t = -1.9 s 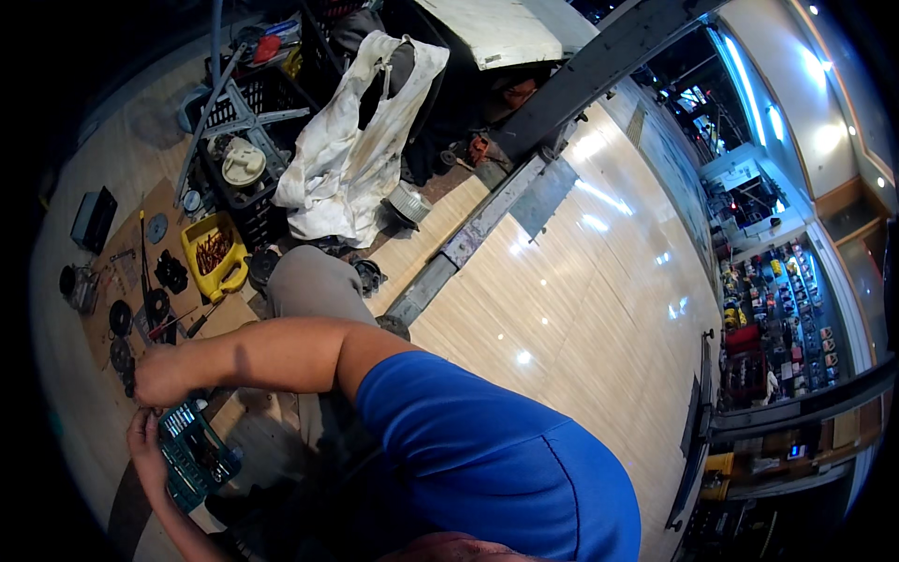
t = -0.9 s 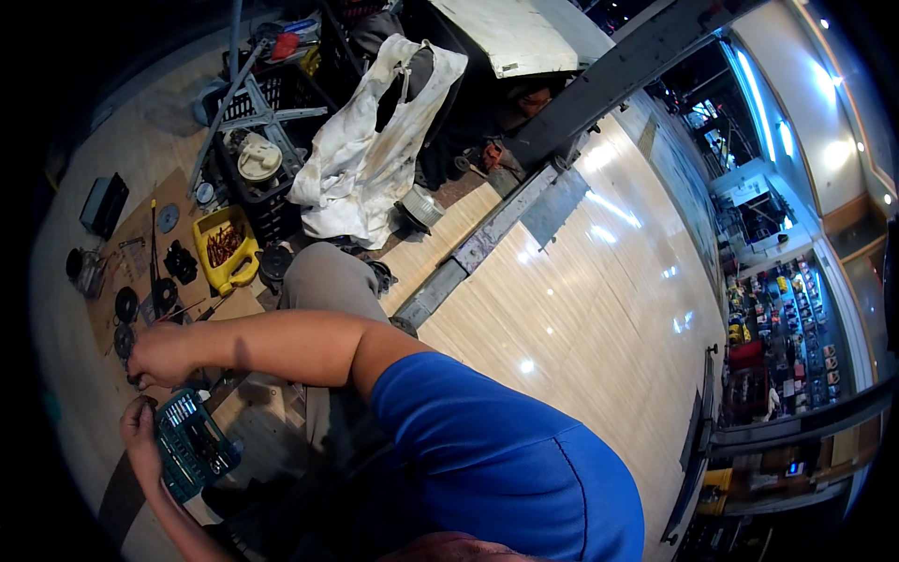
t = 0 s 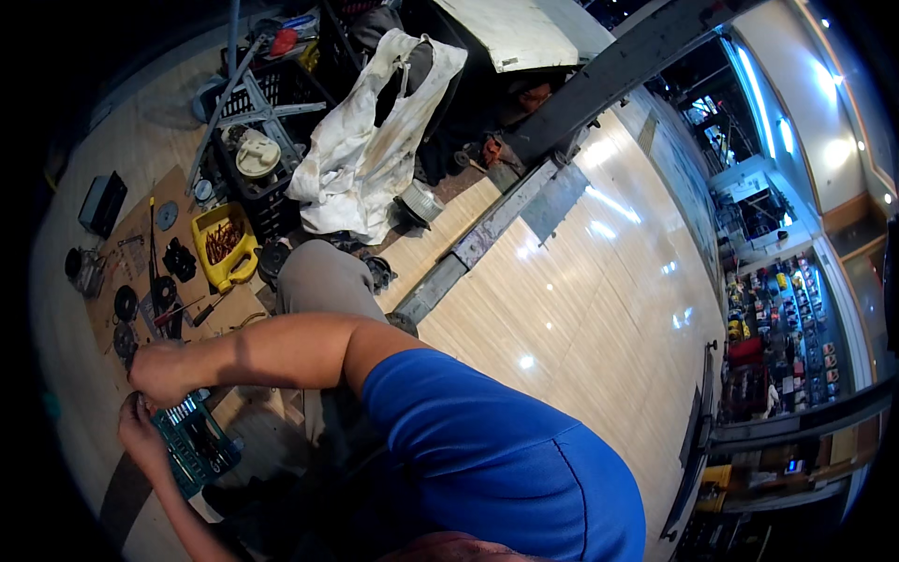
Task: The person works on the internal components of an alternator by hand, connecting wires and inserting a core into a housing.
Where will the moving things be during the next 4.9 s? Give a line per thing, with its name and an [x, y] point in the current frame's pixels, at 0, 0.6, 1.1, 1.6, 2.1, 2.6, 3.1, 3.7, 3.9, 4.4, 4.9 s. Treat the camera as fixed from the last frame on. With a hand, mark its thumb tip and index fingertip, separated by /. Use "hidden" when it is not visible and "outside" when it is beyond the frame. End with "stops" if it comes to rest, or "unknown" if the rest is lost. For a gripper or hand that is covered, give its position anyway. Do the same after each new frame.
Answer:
left hand: [135, 398]/[134, 392] [142, 429]/[142, 420] [127, 399]/[119, 387] [135, 396]/[141, 388] [138, 394]/[137, 387] [136, 395]/[146, 393] [130, 390]/[134, 381] [127, 400]/[136, 389] [128, 399]/[135, 387] [132, 398]/[142, 391] [136, 393]/[133, 387]
right hand: [154, 407]/[150, 388] [145, 415]/[145, 404] [132, 397]/[136, 385] [134, 387]/[140, 375] [130, 380]/[141, 372] [131, 381]/[139, 371] [127, 380]/[137, 374] [126, 384]/[131, 382] [125, 390]/[131, 387] [122, 375]/[130, 374] [130, 375]/[138, 373]

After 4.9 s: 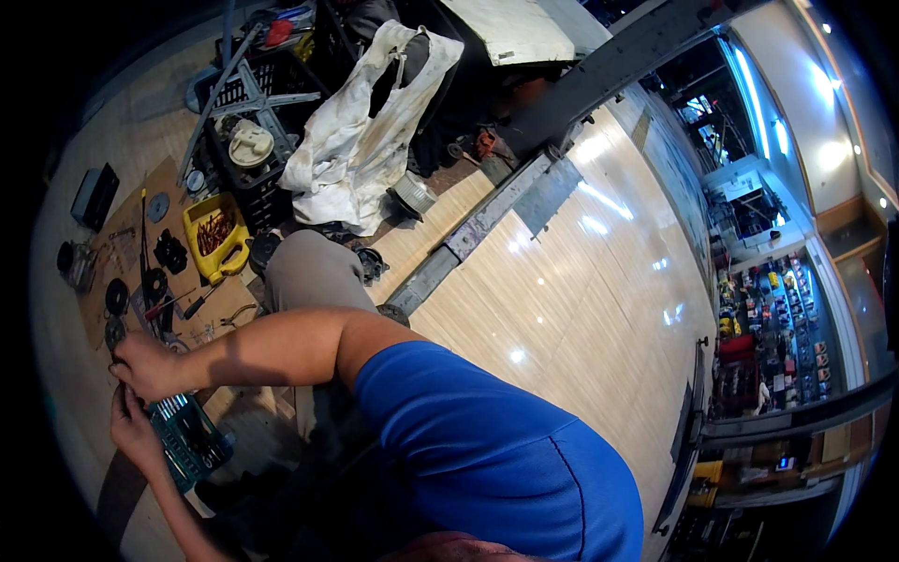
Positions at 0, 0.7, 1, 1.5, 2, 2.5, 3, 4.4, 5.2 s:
small dark alternator component: [135, 402] [134, 404] [140, 417] [143, 406] [141, 411] [140, 416] stops

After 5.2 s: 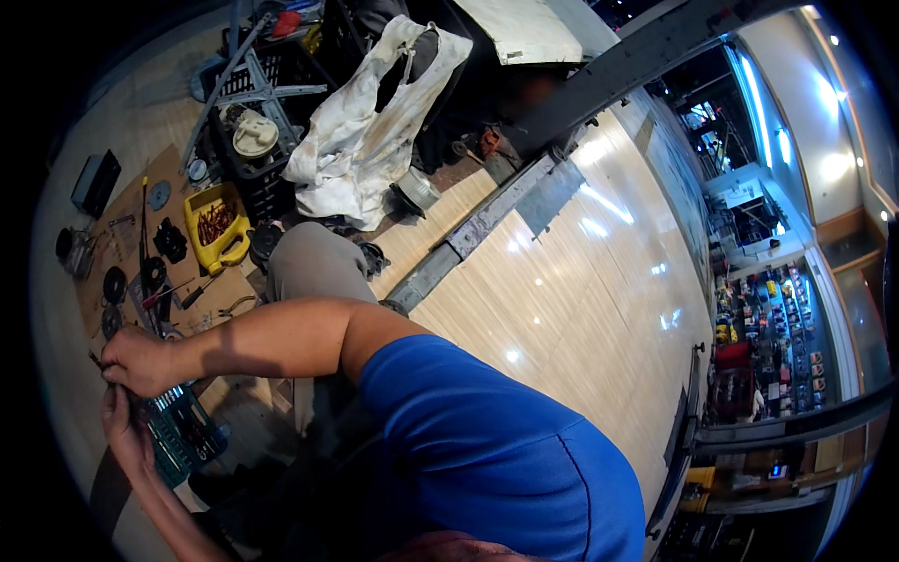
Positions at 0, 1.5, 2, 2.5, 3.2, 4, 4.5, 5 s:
copper wire strand bundle: [100, 365] [109, 368] [111, 356] [113, 363] [114, 366] [120, 368] stops
small dark alternator component: [136, 412] [124, 402] [123, 400] [130, 398] [125, 396] [138, 401] [132, 396] [134, 393]
left hand: [115, 383]/[123, 371] [109, 394]/[106, 390] [111, 385]/[109, 378] [115, 384]/[124, 377] [123, 390]/[120, 387] [129, 387]/[138, 385] [126, 390]/[123, 382] [136, 386]/[138, 385]
right hand: [112, 378]/[120, 375] [118, 369]/[120, 371] [116, 357]/[114, 357] [116, 363]/[118, 364] [119, 366]/[120, 367] [116, 359]/[119, 364] [118, 355]/[122, 361] [118, 367]/[121, 367]

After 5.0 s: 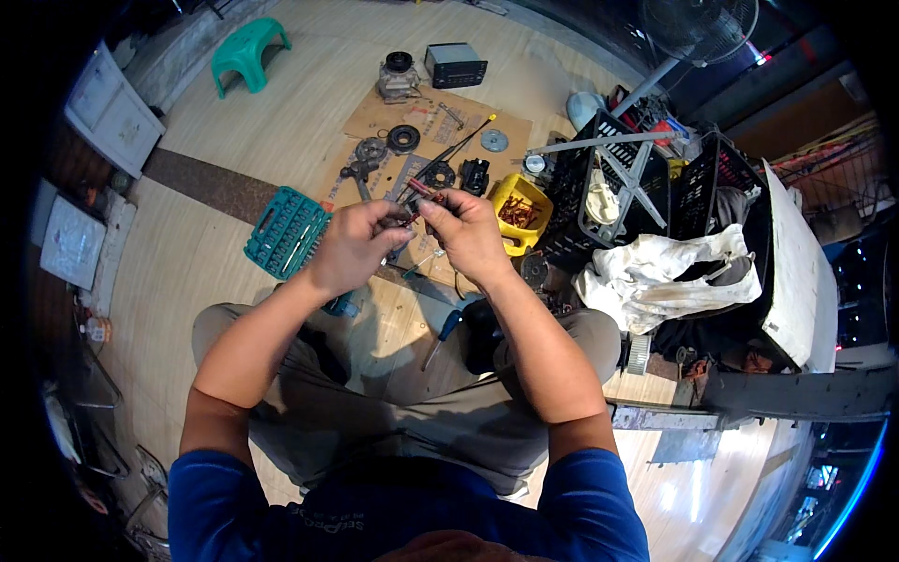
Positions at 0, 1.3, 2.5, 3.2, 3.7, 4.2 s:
copper wire strand bundle: [416, 211] [391, 196] [391, 196] [390, 203] stops
small dark alternator component: [395, 230] [362, 208] [369, 208] [364, 210] stops
left hand: [406, 232]/[403, 232] [360, 205]/[364, 199] [368, 201]/[374, 205] [372, 215]/[373, 210] [371, 220]/[373, 211] [363, 213]/[370, 209]
right hand: [420, 208]/[416, 209] [403, 200]/[409, 199] [400, 202]/[406, 199] [396, 214]/[402, 204] [389, 212]/[406, 204] [392, 221]/[405, 208]

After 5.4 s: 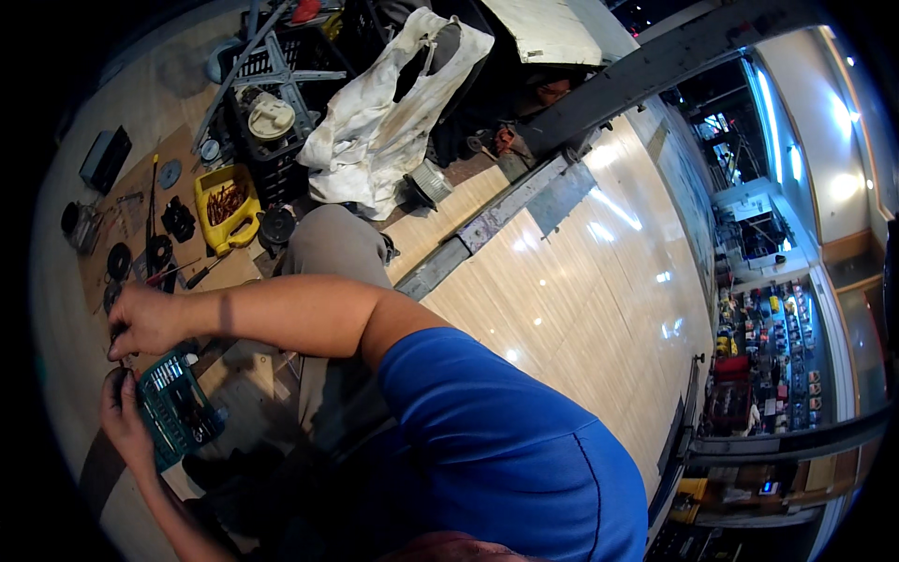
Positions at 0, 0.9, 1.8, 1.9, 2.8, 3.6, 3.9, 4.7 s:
small dark alternator component: [121, 382] [116, 384] [118, 381] [119, 382] [122, 382] [126, 388] [137, 393] [137, 392]

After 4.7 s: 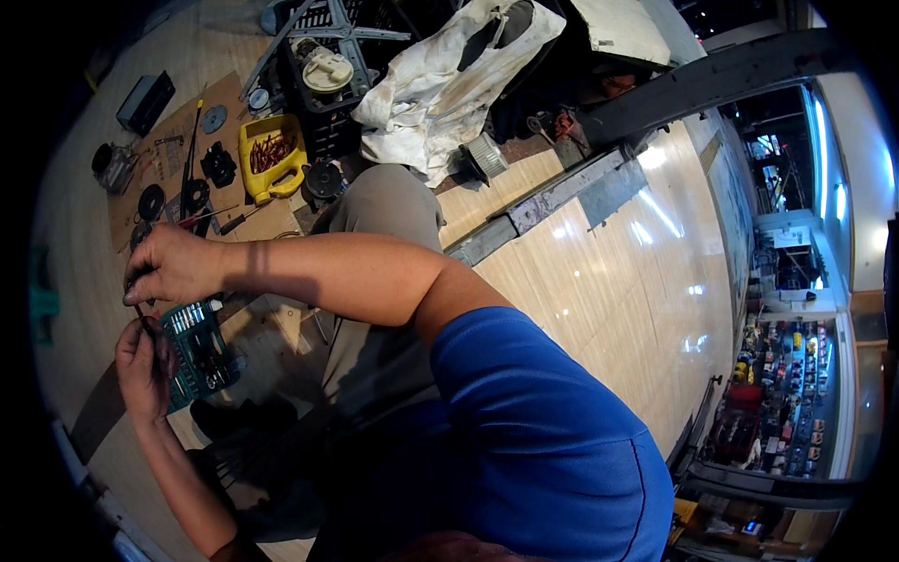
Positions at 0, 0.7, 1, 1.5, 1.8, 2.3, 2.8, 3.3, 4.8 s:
copper wire strand bundle: [138, 306] [144, 300] [149, 291] [152, 294] [156, 289] [153, 281] [145, 284] [149, 284] hidden
small dark alternator component: [153, 337] [147, 333] [161, 333] [166, 335] [170, 332] [172, 331] [169, 348] [171, 329] hidden
left hand: [147, 332]/[158, 323] [157, 327]/[155, 317] [155, 321]/[160, 315] [162, 321]/[171, 322] [166, 314]/[171, 315] [164, 310]/[173, 310] [150, 319]/[168, 338] [150, 310]/[171, 317] [133, 339]/[125, 348]
right hand: [136, 306]/[136, 293] [138, 292]/[143, 280] [145, 281]/[150, 278] [145, 283]/[148, 287] [146, 277]/[149, 283] [145, 261]/[149, 269] [143, 270]/[145, 272] [144, 270]/[146, 273] [248, 200]/[258, 180]

